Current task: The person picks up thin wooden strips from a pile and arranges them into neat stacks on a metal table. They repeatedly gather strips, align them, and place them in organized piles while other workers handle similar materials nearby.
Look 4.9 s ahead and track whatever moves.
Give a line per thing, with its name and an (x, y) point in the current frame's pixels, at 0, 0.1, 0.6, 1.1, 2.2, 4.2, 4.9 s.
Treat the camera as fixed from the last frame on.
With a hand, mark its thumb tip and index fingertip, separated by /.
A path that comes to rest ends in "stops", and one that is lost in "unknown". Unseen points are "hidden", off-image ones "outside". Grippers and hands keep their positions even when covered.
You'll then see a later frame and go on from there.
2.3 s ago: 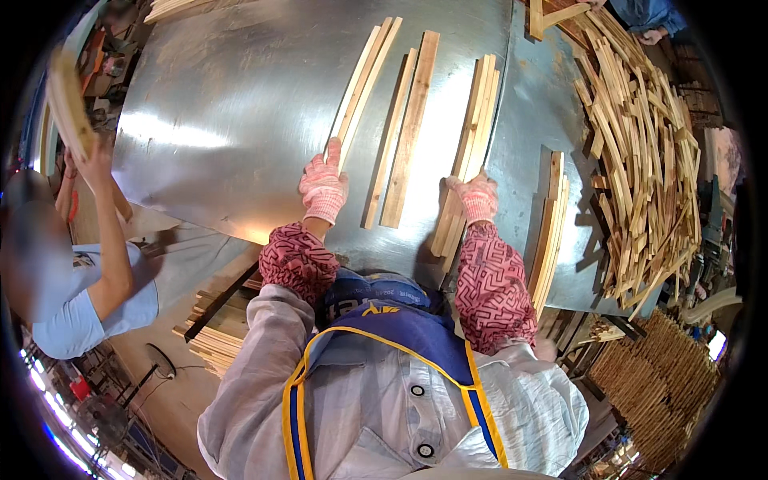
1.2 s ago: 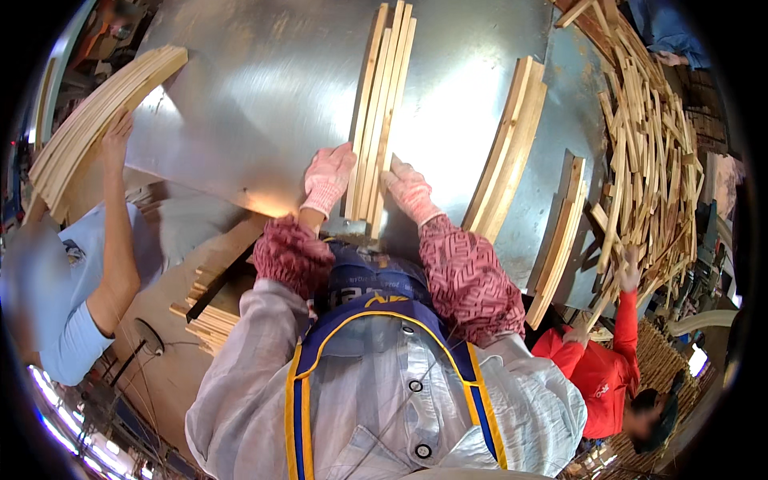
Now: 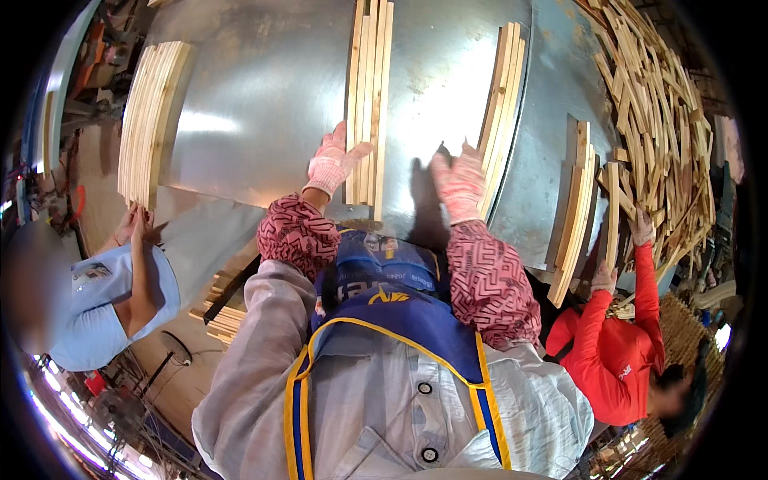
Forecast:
bundle of long pale strips: (358, 102) (361, 100) (368, 96) (368, 96) (299, 84) (268, 361) hidden
narrow wooden strip: (373, 106) (373, 106) (397, 91) (403, 98) hidden hidden hidden
wide tan wooden strip: (384, 110) (389, 109) (428, 105) (534, 138) hidden hidden hidden
thick bundle of wooden strips: (502, 120) (502, 120) (502, 120) (502, 120) (536, 34) (339, 137) (336, 132)
left hand: (369, 152)/(334, 123) (362, 146)/(340, 123) (405, 167)/(396, 150) (412, 155)/(388, 118) (323, 186)/(295, 165) (323, 382)/(315, 394) (297, 329)/(293, 330)
right hand: (434, 158)/(465, 140) (392, 163)/(414, 143) (420, 160)/(437, 144) (502, 187)/(521, 179) (482, 117)/(537, 86) (303, 163)/(309, 124) (389, 172)/(405, 138)

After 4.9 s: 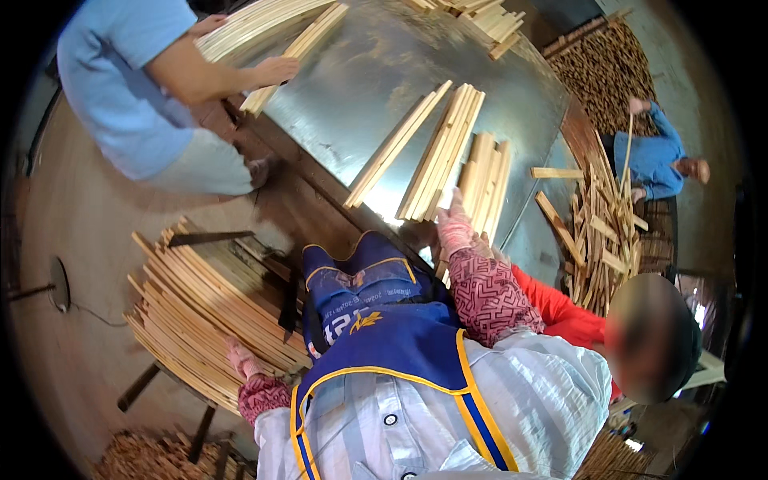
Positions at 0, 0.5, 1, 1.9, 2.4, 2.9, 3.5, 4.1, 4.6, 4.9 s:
thick bundle of wooden strips: (442, 150) (442, 150) (451, 117) outside outside hidden hidden hidden hidden hidden
bundle of uneven curved strips: (482, 192) (463, 192) (464, 187) (464, 187) (464, 187) (464, 187) (443, 200) (384, 116) (337, 72) (352, 66)
pair of pale wooden strips: (398, 144) (398, 144) (401, 112) (351, 67) (348, 84) (350, 69) (339, 82) (366, 71) (332, 26) (341, 40)
left hand: (234, 340)/(225, 340) (239, 274)/(222, 262) (353, 174)/(335, 155) (327, 125)/(316, 106) (319, 133)/(311, 106) (322, 122)/(309, 101) (418, 233)/(406, 215) (355, 130)/(338, 115) (309, 84)/(298, 65) (416, 206)/(413, 182)
right hand: (436, 203)/(455, 185) (448, 177)/(460, 169) (398, 179)/(431, 168) (431, 40)/(446, 22) outside (416, 203)/(432, 186) (466, 222)/(475, 228) (378, 135)/(383, 142) (352, 157)/(351, 154) (442, 231)/(441, 227)

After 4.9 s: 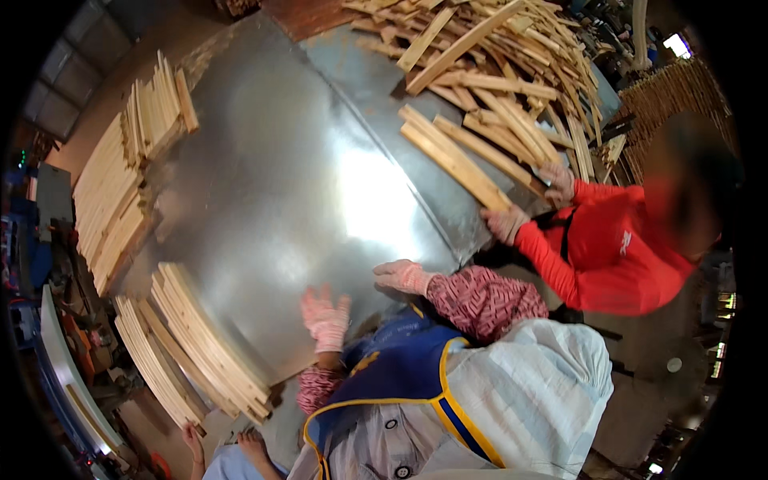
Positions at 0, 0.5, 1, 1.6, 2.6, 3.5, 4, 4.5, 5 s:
knotted pale wooden strip: hidden (414, 34) (389, 91) (300, 173) (263, 226) (254, 227) stops
long tan wooden strip: (462, 48) (462, 48) (462, 48) (367, 106) (277, 224) (267, 205) stops
flat tan wooden slat: hidden (479, 99) (479, 99) (479, 99) (467, 99) (332, 142) (288, 174) (266, 61) (266, 61)
short pale wooden slat: hidden hidden hidden hidden hidden hidden (352, 59) (342, 73) (319, 72)
long curved wooden slat: hidden hidden hidden hidden hidden hidden (365, 31) (365, 31) (339, 27)
brownish wooden slat: hidden hidden hidden hidden hidden hidden (377, 144) (391, 171) (391, 171)
left hand: (345, 300)/(322, 288) (368, 240)/(350, 228) (387, 151)/(375, 130) (334, 206)/(336, 204) (331, 286)/(299, 274) (346, 145)/(359, 148) (324, 190)/(321, 187) (335, 75)/(311, 65) (318, 96)/(329, 93)
right hand: (378, 280)/(375, 269) (402, 67)/(407, 69) (401, 129)/(397, 119) (366, 112)/(362, 106) (498, 98)/(495, 79) (421, 73)/(431, 57) (358, 121)/(380, 108) (387, 70)/(390, 55) (344, 42)/(354, 41)

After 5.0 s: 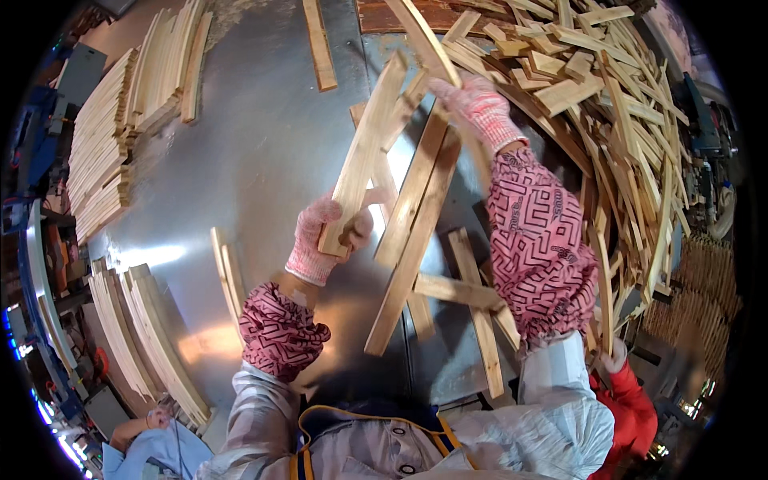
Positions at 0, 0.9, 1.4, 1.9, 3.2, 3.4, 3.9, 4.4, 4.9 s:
short pale wooden slat: (365, 154) (247, 297) (241, 296) (241, 296) hidden hidden hidden hidden hidden
long curved wooden slat: (442, 70) (319, 226) (273, 49) stops
flat pale wooden slat: (380, 174) (375, 160) (373, 156) (363, 186) (259, 319) (259, 319) (259, 319) hidden hidden
light wooden slat: (413, 186) (413, 186) (413, 186) (424, 166) (391, 223) (359, 280) (293, 341) (257, 298) hidden
brownish wooden slat: (414, 240) (414, 240) (414, 240) (414, 240) (427, 231) (424, 232) (363, 271) (353, 281) (257, 279)
wide brownish wooden slat: hidden hidden hidden hidden (377, 240) (377, 240) (377, 240) (377, 240) (390, 212)
left hand: (343, 206)/(371, 180) (275, 349)/(250, 331) (320, 275)/(299, 244) (360, 238)/(364, 223) (377, 303)/(355, 268) (345, 342)/(332, 309) (303, 381)/(323, 363) (297, 362)/(271, 341) (288, 360)/(260, 337)
right hand: (438, 86)/(454, 85) (351, 147)/(354, 133) (385, 124)/(413, 116) (414, 178)/(448, 169) (409, 277)/(437, 254) (383, 302)/(429, 277) (366, 347)/(359, 333) (360, 340)/(360, 322) (411, 271)/(430, 252)

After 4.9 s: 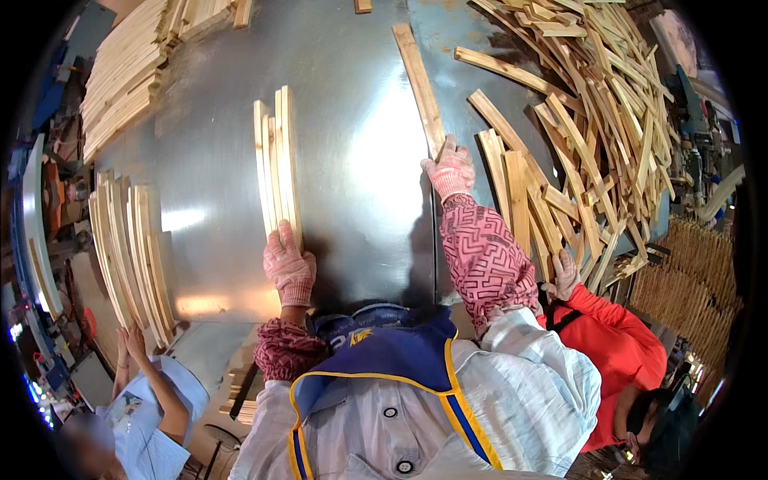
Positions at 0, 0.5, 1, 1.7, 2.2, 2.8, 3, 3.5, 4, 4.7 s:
wide brownish wooden slat: (421, 96) (396, 124) outside outside hidden hidden hidden hidden hidden hidden
curved knotted wooden strip: (516, 76) (516, 76) (468, 80) (425, 88) (347, 146) (333, 196) (355, 197) (217, 241) (226, 282) (226, 282)
bunch of crossed wooden slats: hidden hidden hidden (533, 26) (452, 106) (383, 138) (392, 132) (385, 151) (381, 182) (375, 161)
left hand: (307, 252)/(281, 224) (386, 176)/(394, 181) (353, 9)/outside (383, 162)/(381, 128) (337, 188)/(340, 185) (342, 224)/(339, 204) (352, 245)/(341, 216) (230, 266)/(222, 262) (367, 246)/(371, 232) (319, 266)/(287, 241)
right hand: (433, 158)/(450, 144) (470, 87)/(483, 73) (389, 109)/(386, 104) (515, 17)/(524, 17) (417, 192)/(414, 180) (371, 219)/(393, 194) (356, 222)/(365, 216) (383, 231)/(412, 194) (369, 275)/(375, 265) (411, 224)/(424, 214)

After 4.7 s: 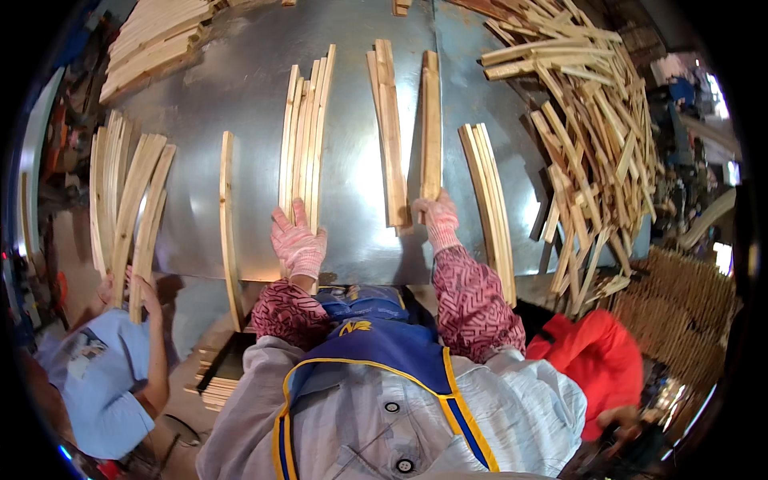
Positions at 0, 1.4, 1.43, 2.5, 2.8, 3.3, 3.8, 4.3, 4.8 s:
bunch of crossed wooden slats: (391, 138) (390, 171) (390, 171) (350, 168) (334, 167) (361, 167) (382, 175) (377, 194) (362, 181)
bundle of aligned pale strips: (305, 144) (304, 174) stops
slender curved wooden strip: hidden hidden hidden hidden hidden hidden (392, 174) (390, 194) (382, 160)
left hand: (321, 229)/(295, 198) (389, 251)/(362, 221) (391, 252)/(363, 221) (304, 264)/(280, 239) (296, 255)/(282, 238) (271, 244)/(260, 234) (375, 241)/(357, 224) (367, 266)/(354, 231) (342, 216)/(348, 198)
right hand: (416, 199)/(428, 193) (387, 213)/(385, 212) (384, 215)/(385, 212) (402, 151)/(403, 156) (311, 200)/(353, 175) (358, 184)/(359, 182) (391, 191)/(392, 191) (409, 202)/(409, 193) (394, 210)/(396, 194)

